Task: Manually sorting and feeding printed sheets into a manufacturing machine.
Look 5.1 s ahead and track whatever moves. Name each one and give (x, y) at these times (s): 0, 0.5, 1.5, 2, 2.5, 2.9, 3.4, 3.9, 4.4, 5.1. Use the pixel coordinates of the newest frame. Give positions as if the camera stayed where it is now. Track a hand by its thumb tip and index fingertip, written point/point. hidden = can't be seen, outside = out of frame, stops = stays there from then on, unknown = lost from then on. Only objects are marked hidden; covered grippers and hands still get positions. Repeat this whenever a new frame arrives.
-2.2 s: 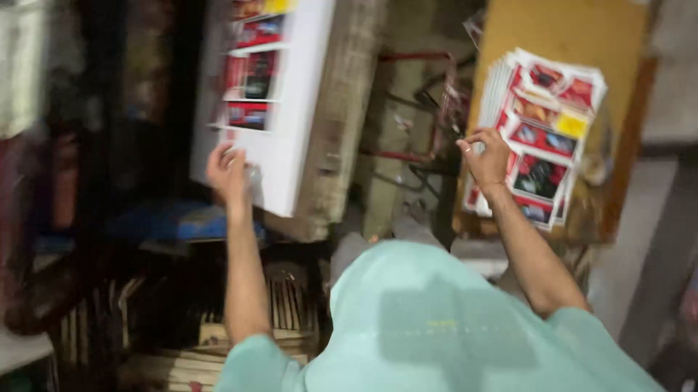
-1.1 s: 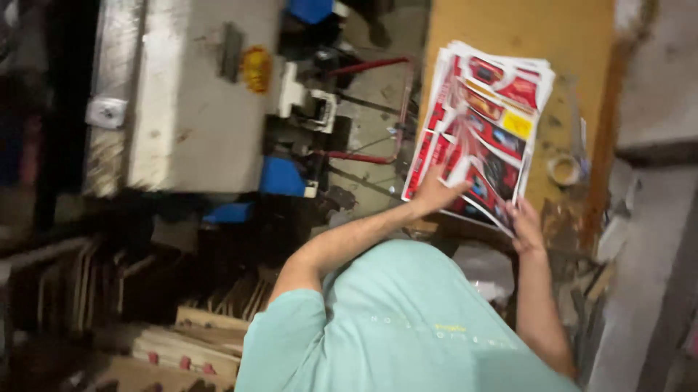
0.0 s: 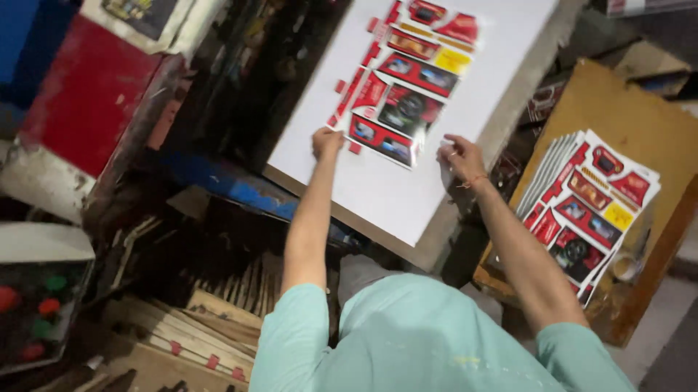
red printed sticker sheet: (409, 82) hidden hidden outside outside outside outside outside hidden hidden
red printed sticker sheet: (592, 212) (595, 229) (571, 209) (457, 90) (488, 122) (556, 178) (560, 220) (599, 209) (458, 75) (455, 109)
left hand: (343, 133)/(337, 133) (373, 187)/(370, 179) (557, 256)/(553, 241) (374, 151)/(364, 141) (415, 170)/(411, 157) (468, 233)/(471, 216) (484, 238)/(482, 232) (535, 233)/(533, 217) (372, 131)/(361, 121) (338, 115)/(327, 107)
right hand: (449, 150)/(448, 136) (508, 249)/(523, 259) (553, 268)/(547, 247) (468, 174)/(478, 156) (517, 195)/(528, 185) (576, 258)/(583, 260) (521, 267)/(525, 255) (521, 246)/(514, 233) (449, 155)/(456, 142) (511, 182)/(526, 166)

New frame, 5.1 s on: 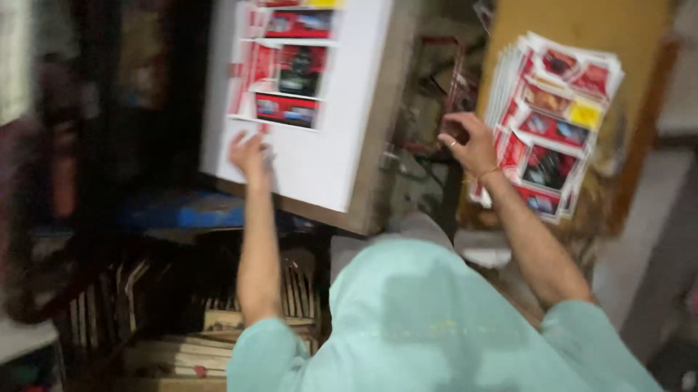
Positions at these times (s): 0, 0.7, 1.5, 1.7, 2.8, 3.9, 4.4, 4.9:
red printed sticker sheet: (556, 131) (536, 119) (490, 95) (398, 53) hidden hidden outside hidden
red printed sticker sheet: hidden hidden (537, 112) (537, 112) (538, 126) (489, 110) (337, 56) (272, 49)
left hand: (259, 136)/(246, 133) (453, 179)/(446, 176) (447, 164)/(440, 147) (348, 146)/(338, 135) (437, 189)/(431, 179) (463, 165)/(454, 147) (291, 121)/(279, 123) (241, 141)/(231, 142)
right hand: (444, 135)/(452, 113) (484, 188)/(524, 162) (512, 161)/(508, 137) (444, 130)/(443, 103) (483, 194)/(499, 173) (510, 174)/(501, 155) (379, 105)/(385, 87) (379, 110)/(378, 107)

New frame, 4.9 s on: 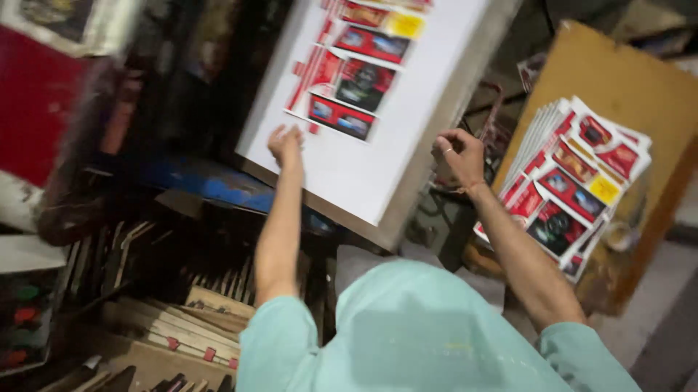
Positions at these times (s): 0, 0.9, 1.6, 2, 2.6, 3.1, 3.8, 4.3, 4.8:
red printed sticker sheet: (573, 191) (565, 204) (499, 150) (422, 78) (332, 57) (332, 57) (332, 57) (332, 57) hidden
red printed sticker sheet: hidden hidden (578, 194) (578, 194) (578, 194) (587, 210) (549, 217) (450, 95) (386, 74)
left hand: (298, 126)/(287, 125) (478, 235)/(478, 222) (451, 194)/(446, 178) (354, 125)/(344, 124) (321, 136)/(312, 125) (486, 237)/(480, 232) (530, 238)/(528, 220) (369, 151)/(362, 143) (328, 127)/(320, 128)
right hand: (440, 140)/(439, 137) (514, 275)/(546, 259) (528, 221)/(526, 196) (436, 137)/(448, 125) (441, 179)/(443, 177) (525, 274)/(560, 259) (544, 259)/(555, 248) (462, 174)/(468, 154) (418, 135)/(418, 116)

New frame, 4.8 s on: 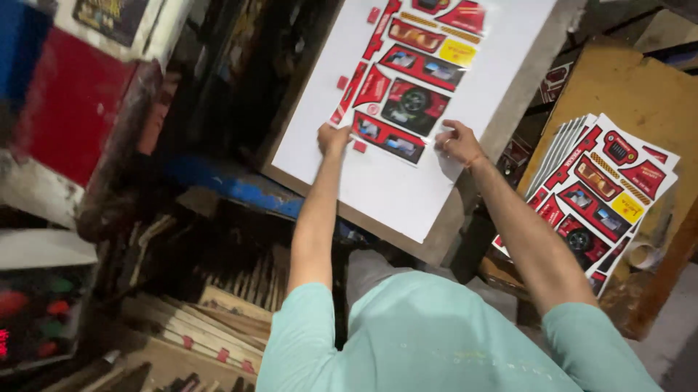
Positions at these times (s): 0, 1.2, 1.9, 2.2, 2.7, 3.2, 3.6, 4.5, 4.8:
red printed sticker sheet: (414, 76) hidden (362, 60) (362, 60) hidden hidden hidden hidden hidden
red printed sticker sheet: (594, 201) (611, 212) (507, 110) (435, 74) (389, 44) stops
red printed sticker sheet: hidden hidden (603, 200) (603, 200) (603, 200) (617, 214) (604, 213) (456, 70) (429, 64)
left hand: (349, 128)/(342, 129) (507, 233)/(512, 222) (412, 172)/(409, 161) (360, 119)/(352, 115) (315, 121)/(305, 114) (494, 223)/(490, 209) (494, 227)/(492, 216) (374, 137)/(368, 131) (359, 110)/(349, 108)
right hand: (443, 140)/(444, 120) (527, 280)/(560, 257) (518, 190)/(525, 167) (452, 135)/(466, 116) (463, 141)/(462, 135) (532, 260)/(551, 245) (530, 278)/(558, 259) (469, 153)/(473, 134) (454, 126)/(457, 112)

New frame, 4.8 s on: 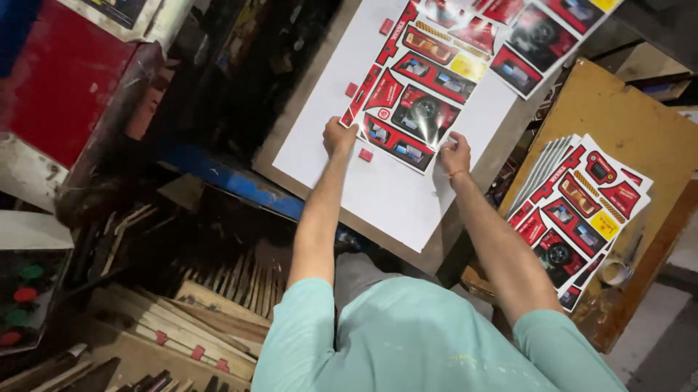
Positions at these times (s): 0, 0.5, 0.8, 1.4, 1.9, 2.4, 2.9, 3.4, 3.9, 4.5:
red printed sticker sheet: (425, 87) (357, 52) (357, 52) (357, 52) (357, 52) (357, 52) hidden hidden hidden hidden
red printed sticker sheet: (576, 218) (576, 218) (595, 238) (582, 240) (520, 188) (422, 90) (348, 64) stops
red printed sticker sheet: hidden hidden hidden hidden (574, 220) (574, 220) (574, 220) (571, 227) (571, 236) (498, 143)
left hand: (356, 126)/(346, 122) (340, 151)/(331, 135) (471, 243)/(468, 228) (506, 261)/(500, 253) (461, 219)/(459, 201) (356, 128)/(348, 125) (312, 121)/(301, 110) (473, 242)/(468, 229) (504, 260)/(498, 240) (405, 188)/(404, 177)
right hand: (446, 147)/(450, 134) (447, 197)/(448, 196) (511, 270)/(528, 255) (523, 292)/(540, 278) (529, 252)/(526, 229) (447, 142)/(458, 130) (444, 174)/(447, 169) (520, 283)/(540, 269) (524, 292)/(542, 279) (505, 225)/(507, 201)

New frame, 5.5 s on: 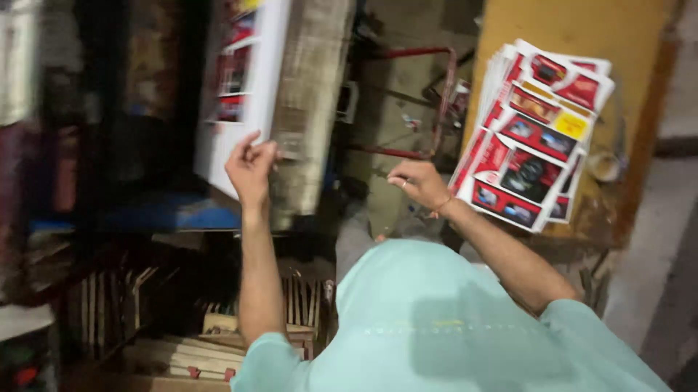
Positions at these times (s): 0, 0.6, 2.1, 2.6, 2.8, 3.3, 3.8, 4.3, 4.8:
red printed sticker sheet: (234, 60) hidden (311, 41) outside outside hidden hidden hidden hidden
red printed sticker sheet: (534, 142) (550, 146) (396, 25) (580, 110) (584, 124) (500, 133) (426, 118) (323, 55) (276, 49)
left hand: (273, 148)/(261, 135) (458, 192)/(450, 185) (337, 106)/(309, 83) outside outside (437, 181)/(429, 177) (407, 159)/(404, 154) (282, 122)/(275, 124) (263, 127)/(250, 119)
right hand: (392, 182)/(393, 175) (509, 228)/(528, 204) (441, 64)/(443, 43) (613, 181)/(634, 162) (600, 187)/(617, 172) (513, 192)/(520, 179) (464, 174)/(454, 157) (368, 106)/(371, 90) (386, 118)/(385, 120)

